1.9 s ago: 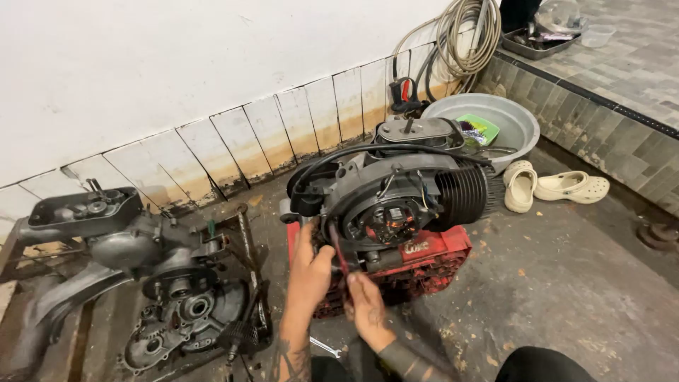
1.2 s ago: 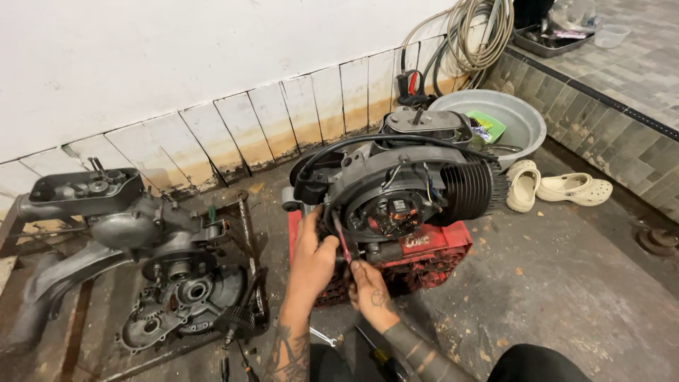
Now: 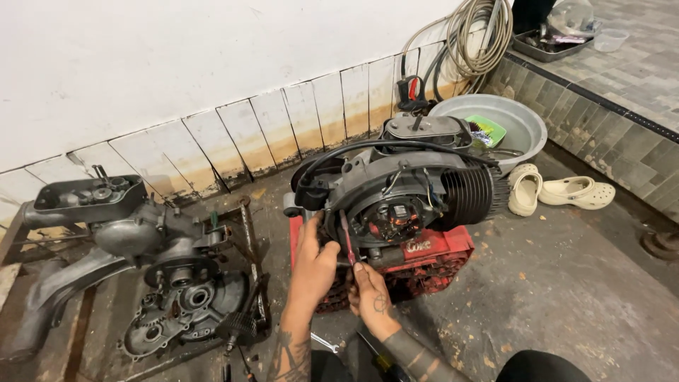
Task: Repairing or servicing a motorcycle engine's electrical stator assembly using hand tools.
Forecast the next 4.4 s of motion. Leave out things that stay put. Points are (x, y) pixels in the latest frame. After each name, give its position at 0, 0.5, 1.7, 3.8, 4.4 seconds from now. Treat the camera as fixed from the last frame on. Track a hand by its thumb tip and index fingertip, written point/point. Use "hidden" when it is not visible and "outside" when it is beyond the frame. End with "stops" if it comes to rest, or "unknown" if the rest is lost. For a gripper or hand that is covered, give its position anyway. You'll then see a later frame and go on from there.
pink toothbrush: (352, 255) (345, 263) (344, 263) (419, 261) (359, 252)
right hand: (359, 266)/(352, 281) (353, 277)/(347, 288) (353, 271)/(349, 281) (430, 267)/(433, 256) (363, 266)/(365, 256)

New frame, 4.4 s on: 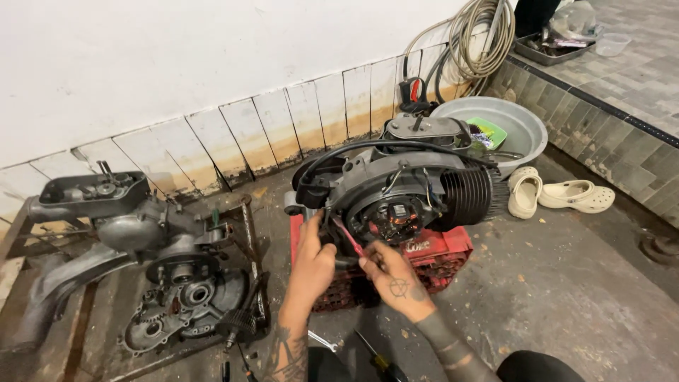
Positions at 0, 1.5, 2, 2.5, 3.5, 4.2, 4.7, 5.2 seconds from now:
pink toothbrush: (358, 249) (343, 254) (349, 244) (342, 250) (339, 258) (364, 259) (412, 253) (356, 253)
right hand: (361, 263)/(363, 254) (350, 267)/(342, 261) (353, 262)/(344, 261) (348, 261)/(339, 262) (342, 269)/(336, 265) (371, 276)/(370, 267) (423, 256)/(434, 252) (362, 264)/(364, 263)

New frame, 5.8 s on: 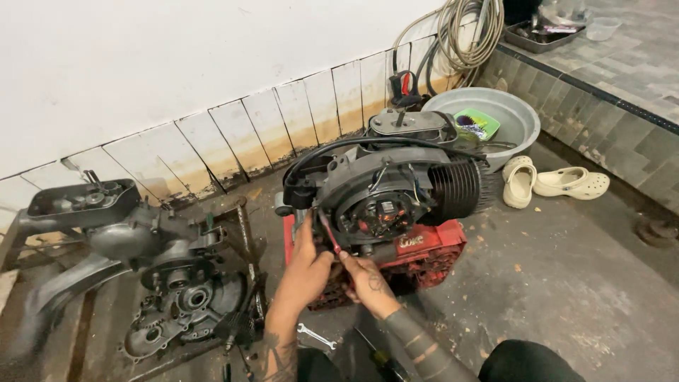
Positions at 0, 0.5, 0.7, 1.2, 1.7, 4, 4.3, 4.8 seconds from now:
pink toothbrush: (336, 247) (344, 251) (349, 258) (369, 243) (349, 264) (388, 252) (372, 246) (364, 264)
right hand: (345, 257)/(341, 275) (356, 263)/(359, 284) (359, 269)/(363, 282) (375, 254)/(374, 266) (351, 257)/(346, 259) (400, 262)/(399, 261) (375, 262)/(380, 255) (371, 274)/(366, 282)

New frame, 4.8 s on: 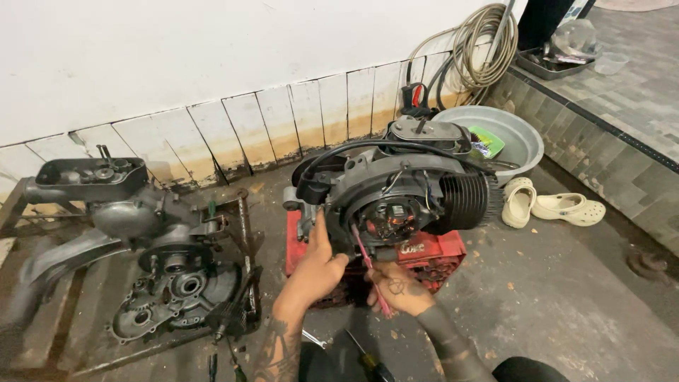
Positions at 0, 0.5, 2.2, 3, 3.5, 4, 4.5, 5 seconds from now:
pink toothbrush: (368, 265) (375, 276) (401, 258) (372, 235) (380, 261) (370, 236) (357, 256) (380, 260)
left hand: (341, 258)/(319, 213) (340, 259)/(319, 213) (338, 256)/(319, 208) (333, 251)/(315, 207) (321, 248)/(323, 215) (323, 246)/(322, 212) (326, 246)/(323, 212) (332, 245)/(327, 212)
right hand: (375, 275)/(369, 283) (385, 284)/(376, 291) (419, 266)/(419, 259) (376, 236)/(368, 232) (397, 273)/(391, 273) (388, 251)/(376, 252) (365, 270)/(367, 263) (399, 268)/(390, 259)

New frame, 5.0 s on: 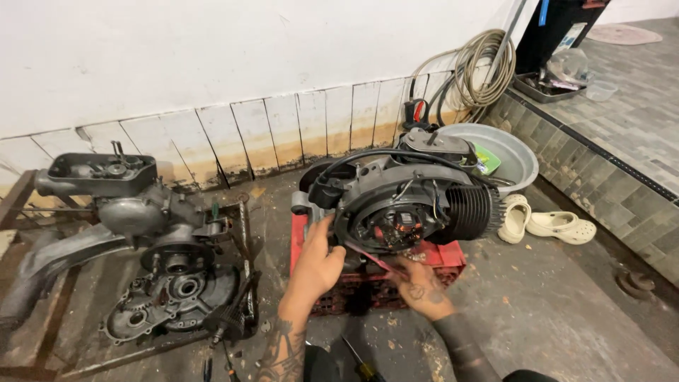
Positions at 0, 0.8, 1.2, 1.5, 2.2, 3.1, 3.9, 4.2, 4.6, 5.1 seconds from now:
pink toothbrush: (382, 265) (378, 237) (399, 268) (477, 251) (474, 221) (445, 201) (464, 205) (452, 205) (505, 195) (497, 201)
left hand: (339, 248)/(334, 215) (336, 256)/(331, 216) (337, 256)/(333, 216) (341, 255)/(331, 216) (346, 255)/(332, 213) (356, 247)/(338, 214) (373, 259)/(375, 216) (371, 260)/(373, 218) stops
right hand: (400, 274)/(392, 265) (384, 238)/(379, 234) (413, 273)/(422, 276) (497, 259)/(495, 260) (487, 230)/(485, 227) (458, 205)/(461, 197) (474, 209)/(476, 203) (470, 212)/(471, 207) (515, 202)/(523, 197) (518, 210)/(527, 204)

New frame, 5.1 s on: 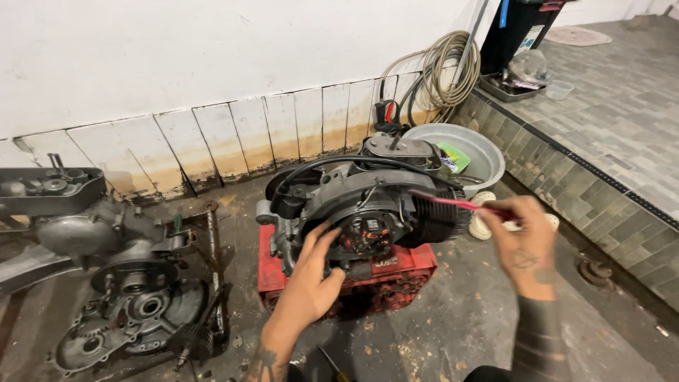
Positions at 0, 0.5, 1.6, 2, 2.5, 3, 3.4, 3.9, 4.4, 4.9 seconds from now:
pink toothbrush: (462, 205) (422, 207) (466, 204) (458, 194) (440, 194) (429, 196) (434, 195) (434, 193) (430, 195) (444, 193)
left hand: (334, 273)/(338, 230) (335, 273)/(337, 232) (333, 273)/(338, 234) (333, 276)/(337, 235) (335, 275)/(340, 235) (335, 276)/(341, 237) (336, 277)/(342, 239) (335, 278)/(342, 239) (338, 275)/(330, 223) (338, 272)/(327, 221)
right hand: (482, 212)/(490, 206) (438, 218)/(441, 211) (479, 214)/(478, 211) (477, 203)/(478, 201) (462, 204)/(463, 203) (453, 208)/(455, 203) (450, 208)/(455, 202) (450, 206)/(457, 199) (453, 207)/(456, 203) (464, 206)/(470, 207)

